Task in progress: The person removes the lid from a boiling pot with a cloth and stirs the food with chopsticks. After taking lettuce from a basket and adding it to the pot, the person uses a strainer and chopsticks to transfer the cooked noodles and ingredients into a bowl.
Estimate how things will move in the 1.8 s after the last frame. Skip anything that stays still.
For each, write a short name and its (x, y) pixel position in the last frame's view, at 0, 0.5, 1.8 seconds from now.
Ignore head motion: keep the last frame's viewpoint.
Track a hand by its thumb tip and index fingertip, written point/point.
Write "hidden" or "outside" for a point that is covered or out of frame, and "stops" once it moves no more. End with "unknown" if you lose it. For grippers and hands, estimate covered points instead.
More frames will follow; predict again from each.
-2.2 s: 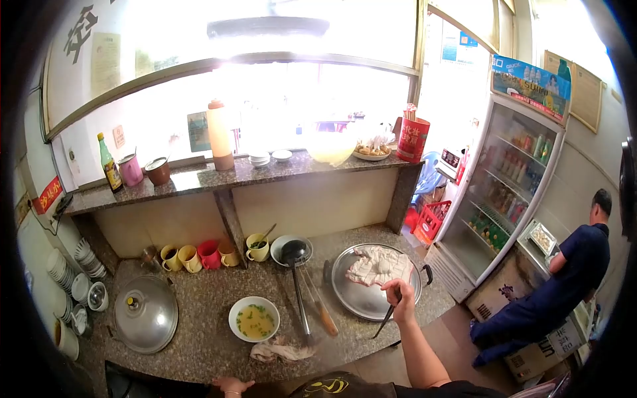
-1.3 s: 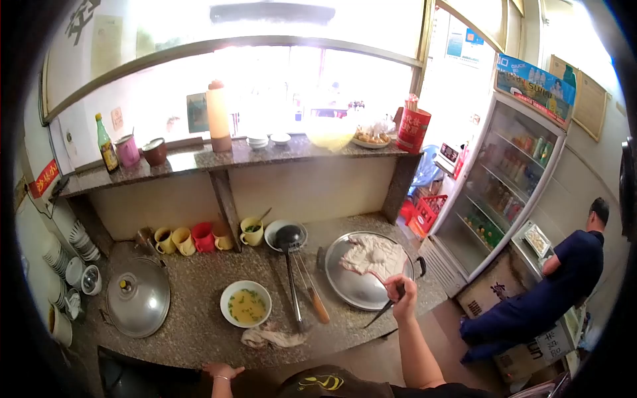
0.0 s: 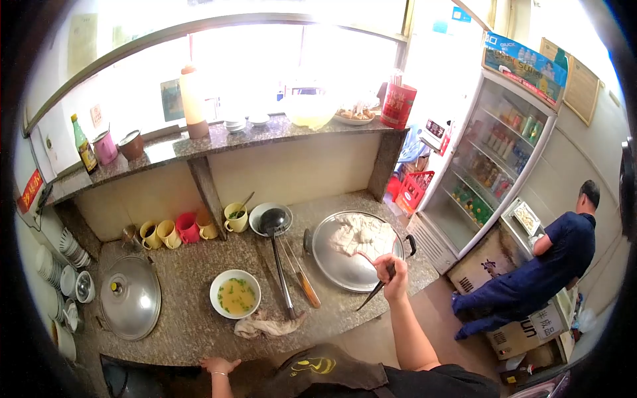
long dark chopsticks: (376, 291) (368, 280) (378, 288)
right hand: (401, 259)/(376, 265) (381, 247)/(361, 255) (395, 258)/(371, 264)

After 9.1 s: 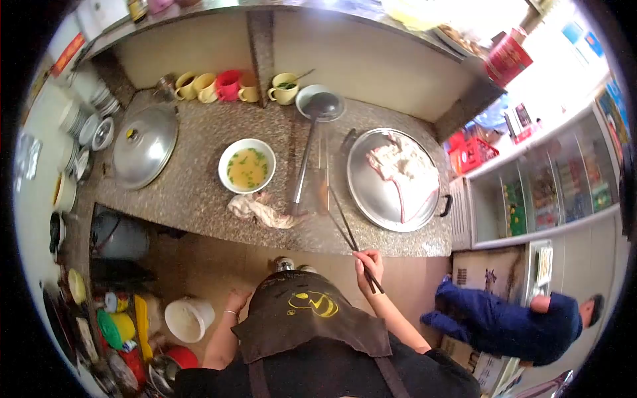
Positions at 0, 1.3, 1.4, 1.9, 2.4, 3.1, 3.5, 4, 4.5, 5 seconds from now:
long dark chopsticks: (354, 244) (318, 222) stops
green lettuce leaves: hidden hidden hidden hidden (242, 250) (242, 250) (257, 247) (240, 247) (276, 250) (272, 251)
left hand: (254, 298)/(241, 287) (293, 346)/(277, 345) (295, 346)/(277, 345) (295, 337)/(280, 339) (246, 261)/(246, 261) stops
right hand: (357, 260)/(356, 254) (271, 245)/(275, 241) (272, 233)/(275, 232) (262, 228)/(258, 228) (262, 262)/(262, 261) (249, 239)/(249, 230) (262, 241)/(257, 235) (241, 248)/(244, 244) (284, 257)/(282, 250) (276, 255)/(277, 250)

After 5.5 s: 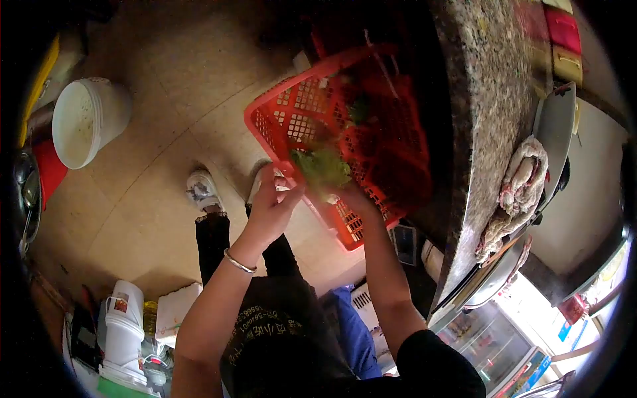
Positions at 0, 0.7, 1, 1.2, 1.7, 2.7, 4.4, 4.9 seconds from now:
red plastic basket: (340, 141) (472, 160) (519, 306) (519, 306) (519, 306) (519, 306) (519, 306) hidden
green lettuce leaves: (321, 167) (403, 209) (345, 284) (388, 369) (514, 355) (477, 366) (561, 352) (551, 360)
left hand: (302, 187)/(289, 167) (381, 150)/(350, 110) (237, 270)/(226, 249) (199, 321)/(193, 306) (470, 355)/(463, 335) (498, 354)/(498, 352) unknown
right hand: (326, 186)/(328, 172) (417, 215)/(408, 195) (360, 311)/(335, 295) (393, 385)/(372, 366) (501, 366)/(504, 348) (465, 367)/(466, 358) (549, 377)/(556, 351) (541, 377)/(545, 360)

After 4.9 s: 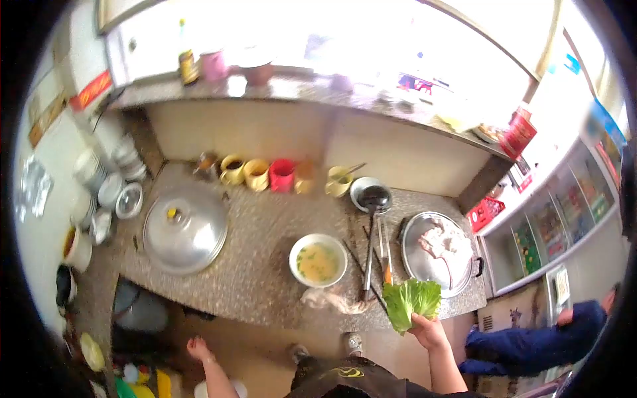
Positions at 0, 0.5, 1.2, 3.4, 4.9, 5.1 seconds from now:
long dark chopsticks: (366, 276) (366, 276) (366, 276) hidden (388, 281) (388, 289)
green lettuce leaves: (411, 302) (470, 289) (494, 320) hidden (450, 278) (450, 278)
flat metal pot lid: (437, 255) (437, 255) (449, 252) hidden (214, 228) (212, 232)
white cloth with red trim: (447, 246) (447, 246) (461, 243) hidden (217, 213) (217, 217)
left hand: (196, 337)/(191, 337) (286, 291)/(279, 284) (470, 245)/(469, 232) (464, 284)/(471, 264) (209, 222)/(197, 212) (204, 225)/(194, 216)
right hand: (415, 314)/(414, 304) (483, 297)/(480, 291) (507, 318)/(505, 316) outside (391, 323)/(399, 322) (391, 330)/(394, 329)

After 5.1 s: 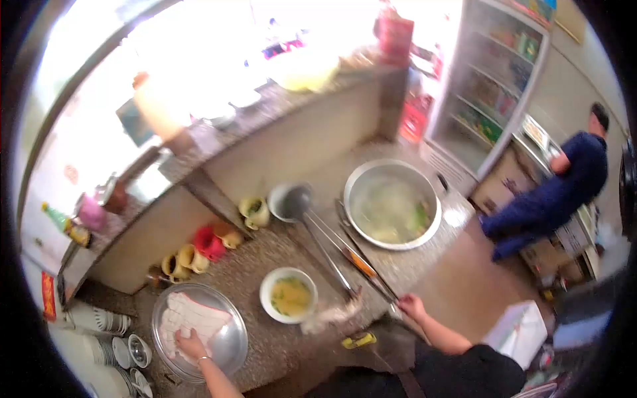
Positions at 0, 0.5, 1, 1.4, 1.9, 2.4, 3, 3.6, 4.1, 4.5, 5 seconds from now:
long dark chopsticks: (370, 269) (432, 270) (442, 204) (453, 189) (428, 197) (430, 178) (451, 190) (455, 187) (461, 184) (460, 193) (456, 188)
flat metal pot lid: (200, 332) (212, 329) (222, 324) stops
white cloth with red trim: (192, 320) (195, 326) (217, 319) stops
wire strainer with wooden handle: (336, 239) (336, 239) (336, 239) (336, 239) (335, 239) (355, 228) (388, 239) (389, 233) (394, 235) (388, 230) (394, 234)
pale yellow noodles: (384, 227) (384, 227) (384, 227) (384, 227) (384, 227) (384, 227) (384, 227) (394, 207) (400, 209) (394, 204) (400, 206)
left hand: (190, 333)/(178, 332) (217, 335)/(208, 333) (423, 213)/(432, 215) (409, 206)/(417, 208) (362, 254)/(344, 256) (384, 261)/(369, 257) (399, 248)/(393, 250) (402, 252)/(399, 254) (393, 247)/(394, 248) stops
right hand: (399, 303)/(402, 300) (470, 277)/(468, 280) (467, 222)/(462, 223) (472, 206)/(453, 197) (423, 209)/(419, 208) (423, 184)/(421, 183) (449, 193)/(444, 195) (444, 192)/(442, 191) (456, 186)/(452, 186) (451, 196)/(448, 197) (454, 188)/(451, 188)

